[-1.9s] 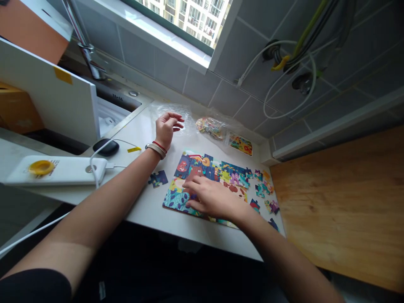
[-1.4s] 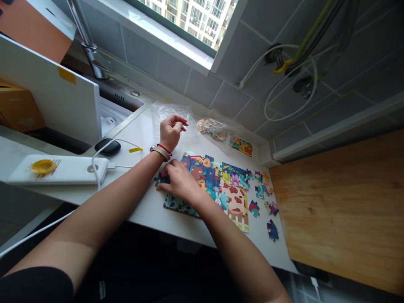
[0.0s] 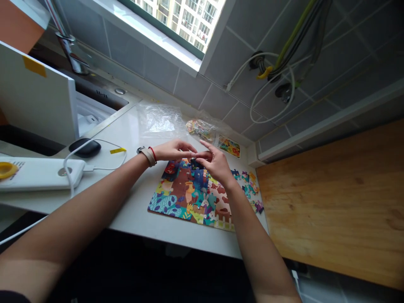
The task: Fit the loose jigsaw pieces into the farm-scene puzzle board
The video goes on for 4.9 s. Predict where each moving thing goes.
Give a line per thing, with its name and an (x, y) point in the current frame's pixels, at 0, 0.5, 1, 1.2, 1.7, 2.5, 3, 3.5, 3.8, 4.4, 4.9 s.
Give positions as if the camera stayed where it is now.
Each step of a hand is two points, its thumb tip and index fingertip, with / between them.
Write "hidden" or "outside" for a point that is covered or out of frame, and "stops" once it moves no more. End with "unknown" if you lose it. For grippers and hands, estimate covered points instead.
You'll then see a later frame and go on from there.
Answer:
dark blue jigsaw edge piece: (196, 162) (198, 147) (192, 154) (192, 152) (190, 155) (193, 157) stops
left hand: (197, 157)/(198, 156) (197, 148)/(196, 147) (191, 156)/(192, 152) (191, 153)/(193, 151) (189, 154)/(189, 152) (188, 153)/(190, 154) (187, 146)/(190, 148) (191, 149)/(189, 150) stops
right hand: (196, 160)/(197, 141) (199, 148)/(198, 146) (194, 154)/(191, 152) (193, 153)/(192, 151) (191, 155)/(191, 154) (200, 153)/(194, 149) (201, 153)/(196, 150) (199, 154)/(194, 152) (209, 157)/(208, 151) (254, 190)/(255, 187) (256, 190)/(257, 186)

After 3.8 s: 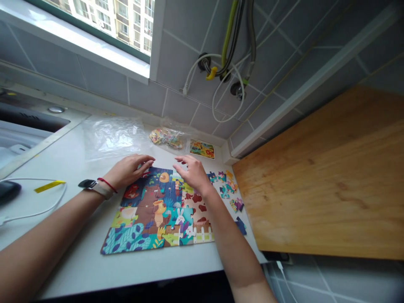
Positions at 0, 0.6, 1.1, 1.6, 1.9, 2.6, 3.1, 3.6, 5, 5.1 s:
green jigsaw piece with yellow leaves: (234, 204) (234, 204) (234, 204) (234, 204) (234, 204) (234, 204) (239, 208) (217, 233) (212, 231) (212, 231)
purple and pink jigsaw piece: (239, 205) (239, 205) (239, 205) (236, 202) (239, 207) (225, 183) stops
right hand: (175, 166)/(173, 160) (231, 188)/(232, 184) (232, 187)/(234, 183) (235, 213)/(233, 201) (241, 218)/(234, 203) (239, 193)/(240, 190) (239, 210)/(235, 199) (214, 227)/(221, 223) (211, 243)/(209, 223) (211, 243)/(209, 223)

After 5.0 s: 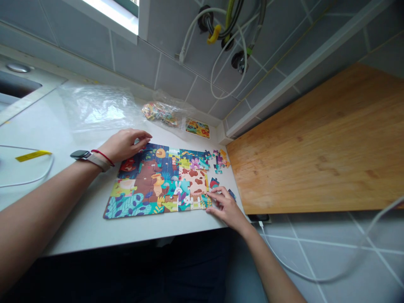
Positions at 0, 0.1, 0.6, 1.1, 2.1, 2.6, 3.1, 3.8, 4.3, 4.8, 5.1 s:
navy jigsaw corner piece: (232, 194) (232, 194) (231, 198) (229, 197) (230, 197) (225, 192) (206, 180) (138, 142) (137, 144) (137, 148) (135, 149)
left hand: (152, 140)/(152, 141) (152, 140)/(151, 141) (153, 141)/(152, 141) (152, 138)/(151, 139) (149, 140)/(150, 139) (152, 140)/(151, 140) (151, 139)/(153, 140) (103, 97)/(135, 121) (107, 100)/(136, 122) (114, 103)/(139, 125) (116, 105)/(140, 126)
right hand: (207, 210)/(205, 194) (206, 210)/(205, 194) (231, 203)/(231, 191) (225, 202)/(229, 191) (234, 192)/(236, 188) (225, 195)/(226, 181) (209, 175)/(205, 174) (132, 138)/(135, 137) (134, 141)/(132, 138) (138, 151)/(132, 145) (137, 154)/(132, 144)

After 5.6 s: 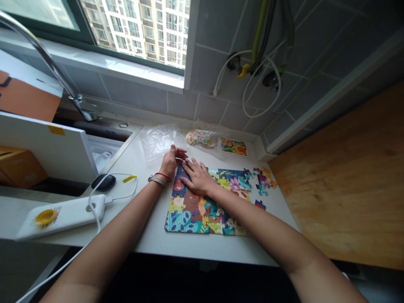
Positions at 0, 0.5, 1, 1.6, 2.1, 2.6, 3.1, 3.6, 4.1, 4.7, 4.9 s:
dark teal patterned jigsaw piece: (247, 173) (247, 173) (247, 173) (247, 173) (246, 172) (247, 163) (228, 184) (227, 184) (221, 180) (219, 175) (219, 176)
left hand: (173, 143)/(186, 153) (182, 147)/(188, 158) (195, 155)/(190, 163) (220, 180)/(220, 174) (251, 172)/(249, 166) (246, 169)/(252, 159) (229, 189)/(231, 187) (226, 189)/(231, 189) (223, 184)/(226, 180) (213, 169)/(219, 167) (214, 168)/(219, 167)
right hand: (180, 178)/(182, 163) (217, 169)/(211, 163) (273, 173)/(262, 173) (253, 177)/(253, 170) (259, 177)/(256, 171) (258, 177)/(256, 172) (251, 178)/(249, 170) (238, 191)/(234, 181) (235, 191)/(232, 180) (226, 187)/(222, 179) (226, 187)/(223, 180)

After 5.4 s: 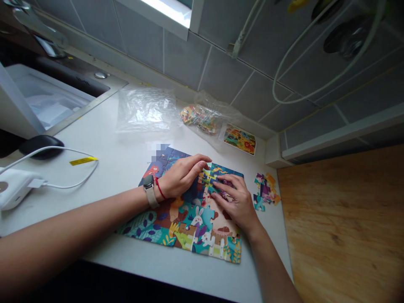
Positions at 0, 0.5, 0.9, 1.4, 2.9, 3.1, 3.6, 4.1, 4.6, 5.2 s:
teal and pink jigsaw piece: (260, 179) (260, 179) (260, 179) (260, 179) (260, 179) (260, 179) (260, 179) (261, 182) (264, 177) (242, 181)
left hand: (204, 163)/(212, 163) (205, 163)/(212, 165) (210, 174)/(213, 178) (212, 193)/(215, 189) (205, 178)/(208, 159) (195, 165)/(205, 156) (196, 164)/(206, 157) (196, 166)/(205, 158) (195, 165)/(206, 159) (192, 165)/(207, 159)
right hand: (214, 191)/(211, 183) (213, 190)/(208, 184) (223, 184)/(218, 176) (227, 187)/(223, 175) (219, 196)/(220, 176) (221, 195)/(222, 177) (297, 181)/(289, 177) (256, 183)/(260, 173) (267, 176)/(268, 171) (245, 180)/(245, 179)

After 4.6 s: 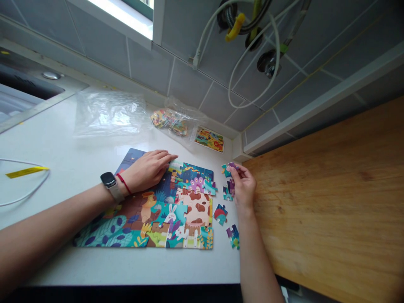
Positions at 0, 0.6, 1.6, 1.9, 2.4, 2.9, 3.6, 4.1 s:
teal and pink jigsaw piece: (229, 169) (210, 175) (210, 178) (203, 178) (185, 171) (192, 176) stops
left hand: (166, 165)/(178, 158) (164, 165)/(178, 158) (165, 165)/(178, 159) (162, 165)/(177, 157) (174, 174)/(181, 167) (178, 188)/(178, 189) (178, 187)/(177, 188) (171, 197)/(169, 197)
right hand: (230, 167)/(232, 164) (211, 173)/(213, 173) (212, 174)/(217, 181) (204, 176)/(209, 180) (188, 174)/(192, 168) (195, 173)/(196, 179) stops

